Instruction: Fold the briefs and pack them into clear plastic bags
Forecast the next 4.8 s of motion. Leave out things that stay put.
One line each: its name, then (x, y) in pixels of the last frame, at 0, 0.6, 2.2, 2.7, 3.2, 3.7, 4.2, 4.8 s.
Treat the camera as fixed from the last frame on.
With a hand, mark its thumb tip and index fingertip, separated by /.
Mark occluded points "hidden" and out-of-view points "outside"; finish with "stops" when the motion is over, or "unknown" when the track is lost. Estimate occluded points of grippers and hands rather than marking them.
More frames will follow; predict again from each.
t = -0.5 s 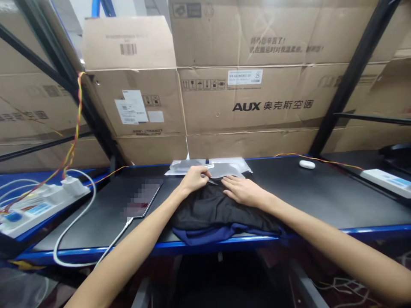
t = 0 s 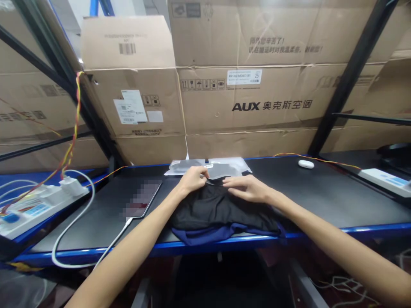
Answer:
clear plastic bag with folded gray briefs: (222, 170) (225, 171) (226, 175) (221, 174) (227, 176) (196, 158) (187, 162) (186, 162)
left hand: (202, 178)/(209, 179) (215, 182)/(218, 179) (217, 183)/(215, 187) (196, 177)/(195, 178) (214, 181)/(225, 172) (188, 164)/(194, 155) (203, 175)/(207, 163) (218, 203)/(223, 189)
right hand: (231, 191)/(223, 187) (246, 182)/(237, 179) (240, 187)/(237, 190) unknown

